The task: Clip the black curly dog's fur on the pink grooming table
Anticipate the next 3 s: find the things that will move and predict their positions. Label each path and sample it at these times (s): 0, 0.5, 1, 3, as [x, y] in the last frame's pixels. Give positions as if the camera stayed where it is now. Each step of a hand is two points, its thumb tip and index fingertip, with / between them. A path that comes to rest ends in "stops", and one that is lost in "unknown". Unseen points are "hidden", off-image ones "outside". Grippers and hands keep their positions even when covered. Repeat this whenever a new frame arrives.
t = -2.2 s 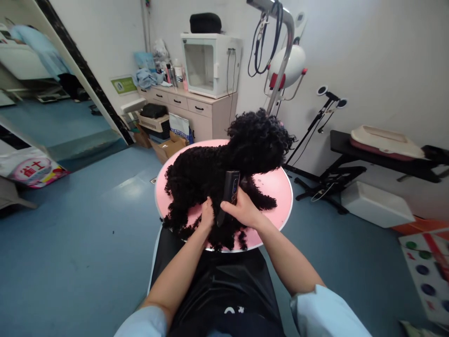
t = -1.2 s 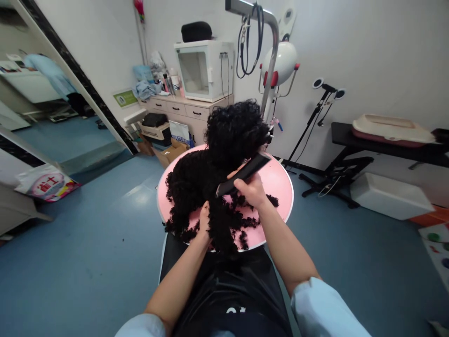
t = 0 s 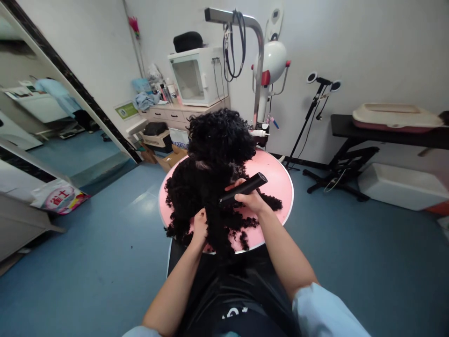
black electric hair clipper: [243, 190] [237, 196] [241, 194] [245, 206]
left hand: [213, 209]/[211, 215] [214, 214]/[213, 216] [213, 213]/[209, 222] [218, 212]/[219, 210]
right hand: [235, 196]/[238, 186] [233, 209]/[230, 198] [232, 202]/[233, 195] [227, 215]/[236, 205]

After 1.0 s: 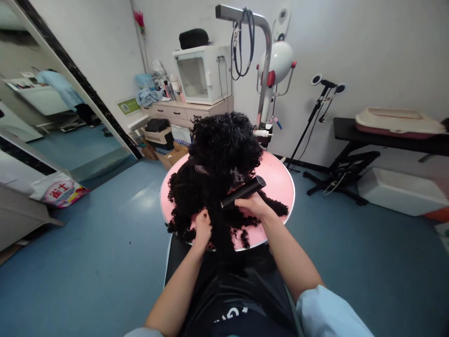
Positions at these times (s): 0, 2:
black electric hair clipper: [243, 192] [248, 204]
left hand: [214, 210]/[210, 219] [220, 210]/[221, 208]
right hand: [234, 200]/[235, 193] [230, 213]/[239, 203]

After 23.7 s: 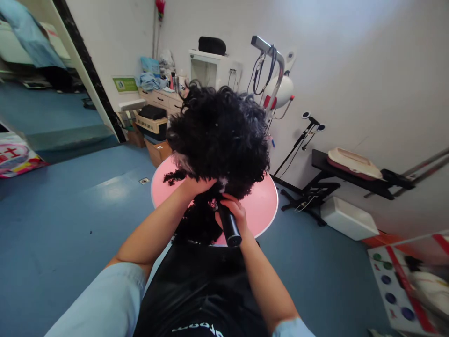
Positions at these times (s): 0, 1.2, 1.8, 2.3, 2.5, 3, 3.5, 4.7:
black electric hair clipper: [229, 225] [268, 210] [267, 206] [274, 205] [278, 204] [275, 204] [258, 194] [250, 193]
black curly dog: [216, 154] [235, 167] [241, 166] [243, 162] [245, 160] [246, 158] [244, 156] [240, 156]
left hand: [221, 174]/[221, 164] [212, 209]/[220, 192] [213, 207]/[221, 193] [215, 205]/[225, 194] [217, 205]/[228, 195] [220, 205]/[231, 192] [219, 214]/[225, 195] [211, 225]/[211, 206]
right hand: [220, 214]/[222, 205] [250, 212]/[252, 209] [249, 204]/[252, 201] unknown

